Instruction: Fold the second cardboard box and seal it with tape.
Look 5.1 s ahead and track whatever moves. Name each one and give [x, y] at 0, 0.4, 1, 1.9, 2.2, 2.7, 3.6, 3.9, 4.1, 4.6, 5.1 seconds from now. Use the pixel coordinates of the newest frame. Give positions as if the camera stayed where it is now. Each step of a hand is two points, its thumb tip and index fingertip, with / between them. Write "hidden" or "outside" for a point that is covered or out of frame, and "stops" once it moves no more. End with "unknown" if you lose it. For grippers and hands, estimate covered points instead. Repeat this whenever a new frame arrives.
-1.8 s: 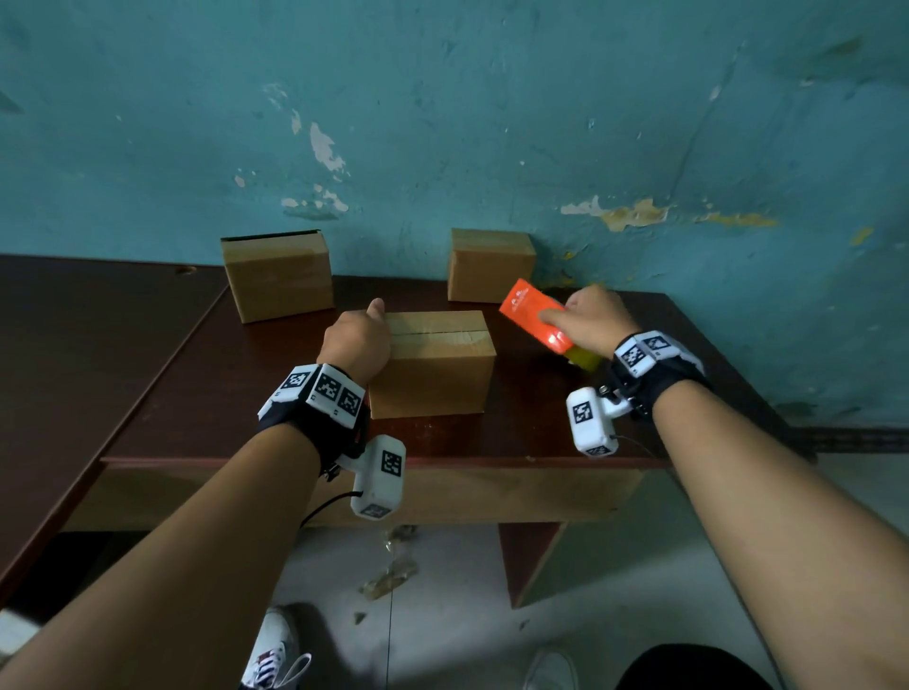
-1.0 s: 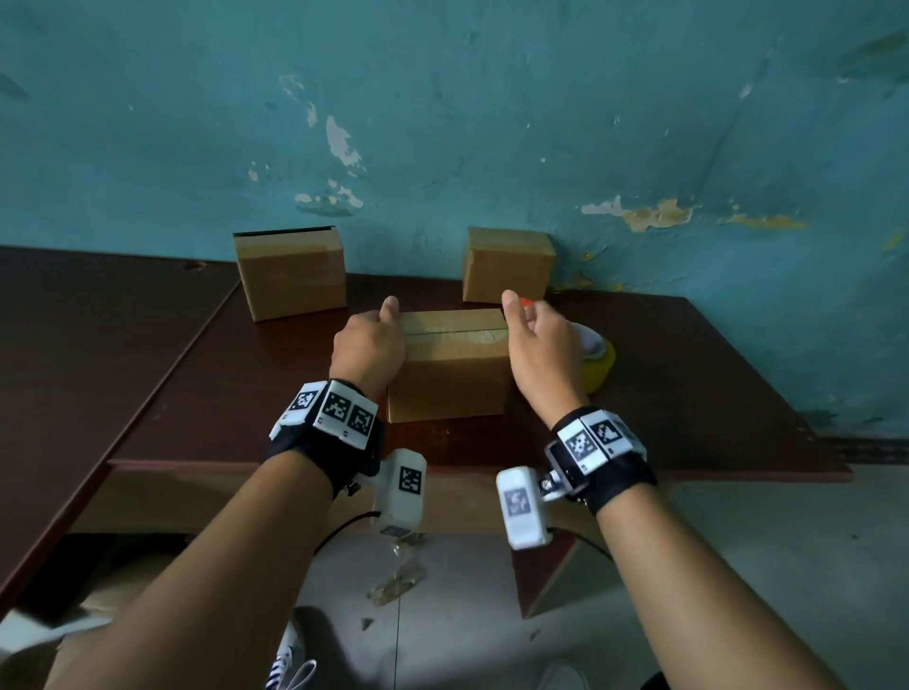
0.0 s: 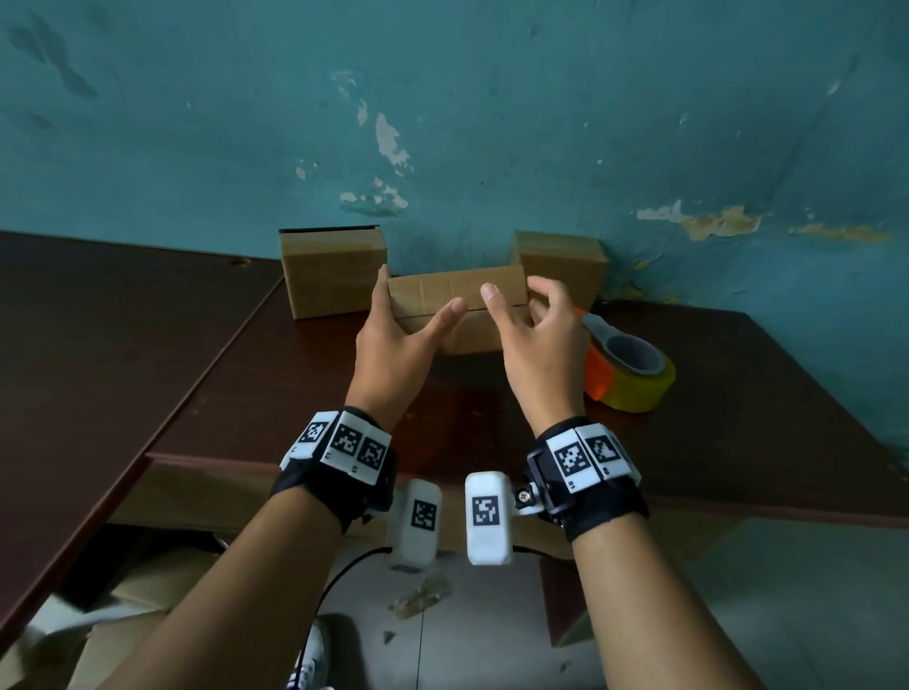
small brown cardboard box: [457, 309] [462, 322] [467, 318] [478, 321] [478, 330] [475, 326] [482, 317] [474, 317] [473, 323] [480, 344] [486, 353]
left hand: [457, 304]/[383, 266] [454, 304]/[394, 262] [393, 279]/[392, 257] [473, 311]/[426, 262] [469, 320]/[434, 292] [420, 289]/[413, 255] [442, 317]/[408, 268] [413, 292]/[403, 264] [403, 286]/[402, 262] [423, 313]/[434, 295] [429, 314]/[438, 303]
right hand: [492, 283]/[530, 276] [482, 312]/[528, 295] [512, 320]/[542, 292] [502, 306]/[544, 293] [491, 305]/[548, 295] [531, 299]/[556, 296] [516, 310]/[559, 278] [543, 305]/[554, 286] [549, 310]/[550, 291] [552, 321]/[549, 295] [550, 326]/[542, 314]

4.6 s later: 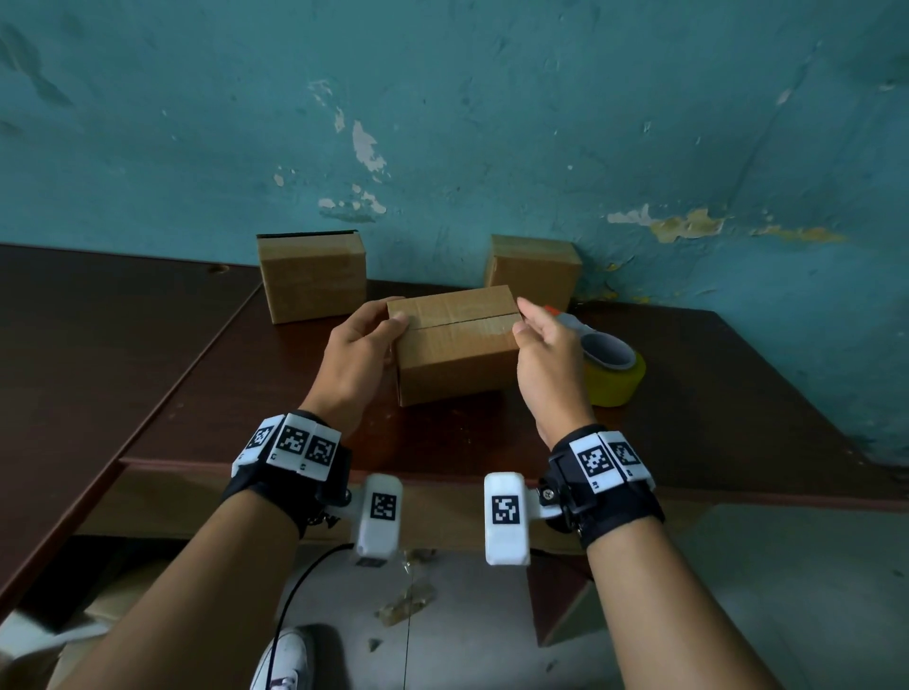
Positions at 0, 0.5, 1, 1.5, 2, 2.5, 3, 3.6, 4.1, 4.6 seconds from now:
small brown cardboard box: [454, 343] [461, 351] [436, 343] [448, 339] [450, 341] [450, 342] [453, 343] [445, 346] stops
orange tape dispenser with tape roll: [604, 361] [604, 361] [604, 361] [604, 361] [604, 361] [604, 361] [579, 355] [591, 321] [533, 315] [507, 330]
left hand: [398, 314]/[409, 297] [405, 314]/[413, 304] [420, 307]/[391, 315] [451, 349]/[451, 316] [444, 347]/[446, 322] [446, 337]/[443, 312] [436, 320]/[435, 299] [423, 303]/[426, 285] [408, 272]/[420, 264] [427, 292]/[430, 266]
right hand: [524, 319]/[521, 294] [523, 324]/[514, 312] [484, 318]/[483, 293] [463, 345]/[457, 324] [464, 347]/[457, 332] [538, 309]/[548, 289] [557, 334]/[598, 342] [590, 304]/[598, 343] [527, 293]/[554, 313] [509, 318]/[534, 326]

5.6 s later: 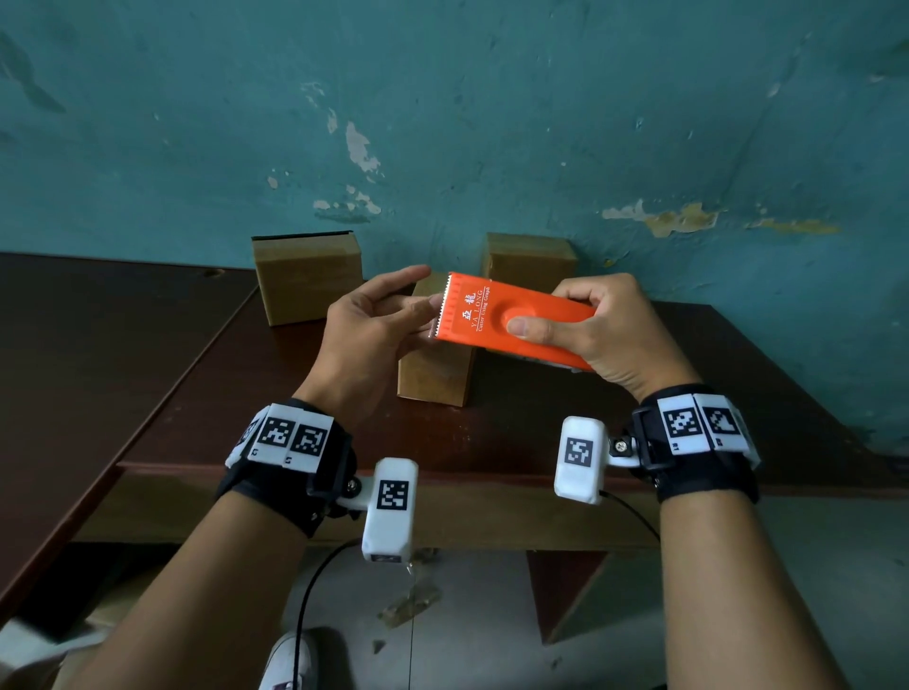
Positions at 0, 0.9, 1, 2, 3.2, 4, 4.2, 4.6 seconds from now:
small brown cardboard box: [435, 349] [435, 349] [435, 349] [435, 349] [435, 349] [435, 349] [435, 349] [453, 341]
orange tape dispenser with tape roll: [517, 323] [533, 329] [553, 332] [572, 346] [581, 366] [586, 370] stops
left hand: [436, 298]/[426, 271] [421, 305]/[407, 278] [398, 299]/[381, 275] [384, 309]/[340, 290] [371, 324]/[357, 319] [429, 311]/[374, 339] [429, 312]/[363, 311] [420, 313]/[398, 315]
right hand: [514, 323]/[539, 328] [526, 325]/[556, 340] [540, 323]/[571, 340] [562, 322]/[568, 344] [562, 341]/[571, 365] stops

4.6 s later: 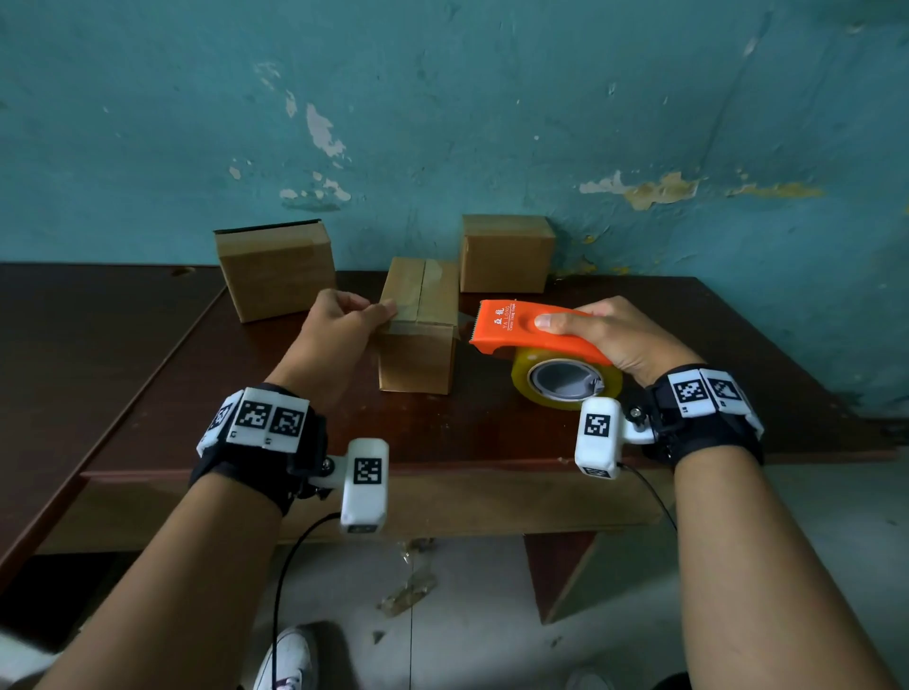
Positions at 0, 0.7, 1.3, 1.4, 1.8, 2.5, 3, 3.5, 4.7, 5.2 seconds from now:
orange tape dispenser with tape roll: [550, 347] [554, 345] [541, 347] [543, 347] [575, 354] [536, 362] [523, 365] [522, 366] [532, 339] [564, 344]
left hand: [389, 299]/[369, 303] [451, 330]/[437, 295] [446, 357]/[423, 315] [448, 355]/[424, 316] [449, 352]/[426, 312] [421, 345]/[425, 304] [423, 352]/[426, 308] [421, 340]/[423, 306] [346, 301]/[362, 271] [349, 288]/[351, 303]
right hand: [541, 321]/[544, 344] [544, 322]/[547, 340] [539, 319]/[536, 346] [542, 319]/[541, 348] [572, 325]/[569, 350] [498, 330]/[536, 352] [485, 324]/[516, 342] [492, 330]/[526, 354] [514, 343]/[551, 331] [455, 287]/[452, 301]

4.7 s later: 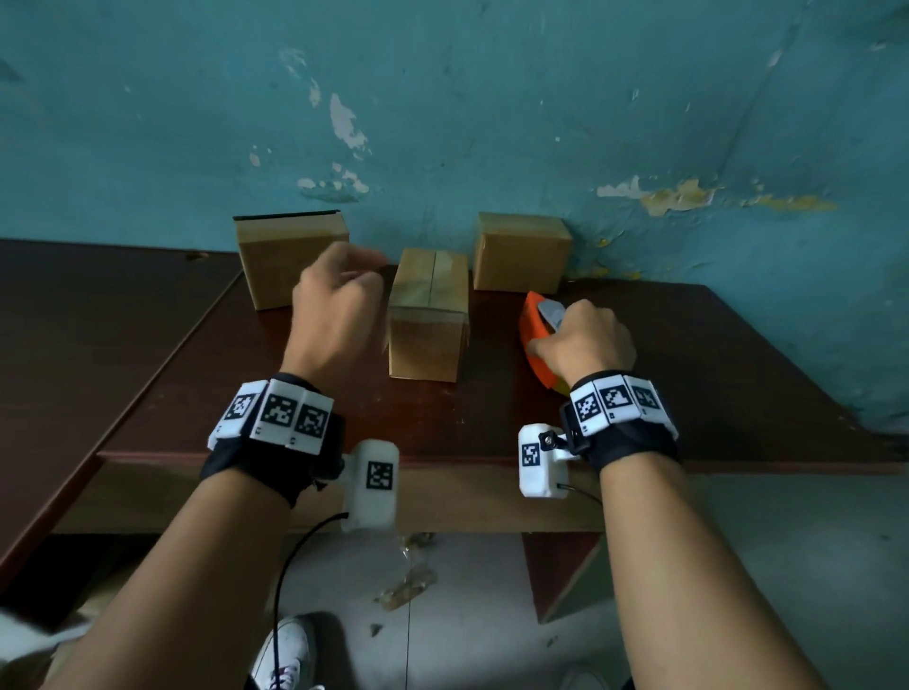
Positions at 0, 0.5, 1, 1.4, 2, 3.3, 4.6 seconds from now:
orange tape dispenser with tape roll: [551, 339] [588, 345] stops
left hand: [372, 292]/[388, 263] [371, 280]/[373, 295] [377, 293]/[380, 319] [357, 282]/[370, 284] [400, 327]/[406, 297] [409, 336]/[404, 294] [404, 341]/[402, 293]
right hand: [531, 342]/[568, 332] [477, 283]/[473, 297] [477, 311]/[467, 328] [510, 289]/[494, 283] [476, 338]/[464, 289] [463, 343]/[460, 290] [463, 346]/[459, 291]

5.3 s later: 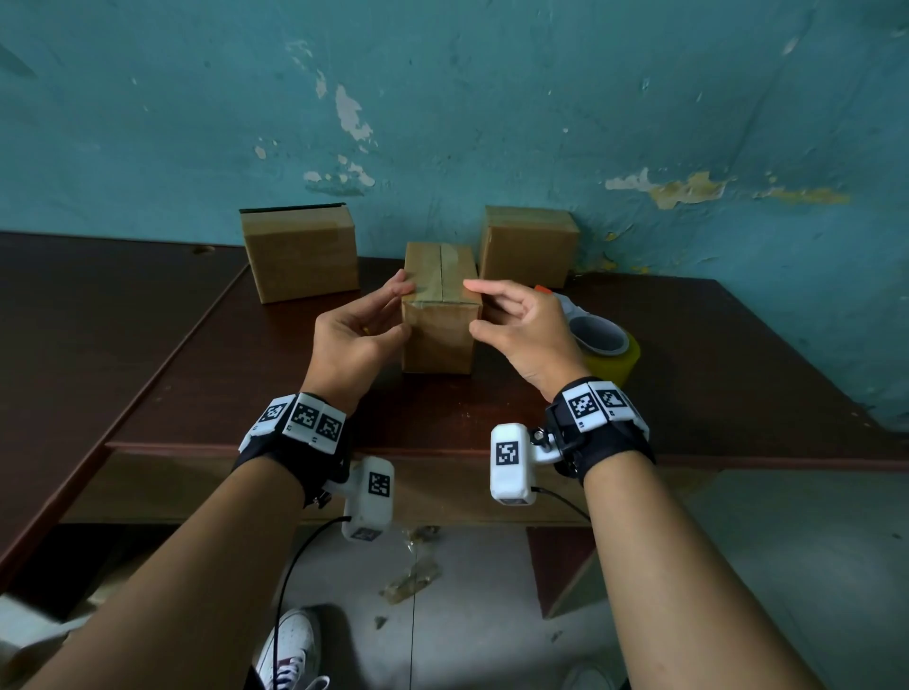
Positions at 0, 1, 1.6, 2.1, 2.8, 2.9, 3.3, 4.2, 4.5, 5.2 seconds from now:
small brown cardboard box: [440, 309] [441, 308] [440, 307] [439, 307] [439, 307] [438, 307] [434, 309] [422, 317] [428, 321] [442, 312]
left hand: [404, 330]/[408, 287] [416, 313]/[410, 288] [448, 304]/[423, 287] [433, 321]/[416, 281] [399, 307]/[403, 285] [391, 297]/[405, 287] [394, 277]/[414, 283] [348, 266]/[366, 255] [357, 289]/[371, 264] [438, 314]/[424, 293]
right hand: [469, 327]/[463, 281] [467, 315]/[467, 283] [463, 302]/[468, 282] [457, 323]/[466, 283] [476, 304]/[466, 280] [467, 289]/[461, 280] [405, 321]/[445, 276] [486, 318]/[449, 276] [476, 312]/[459, 269] [493, 300]/[463, 276]

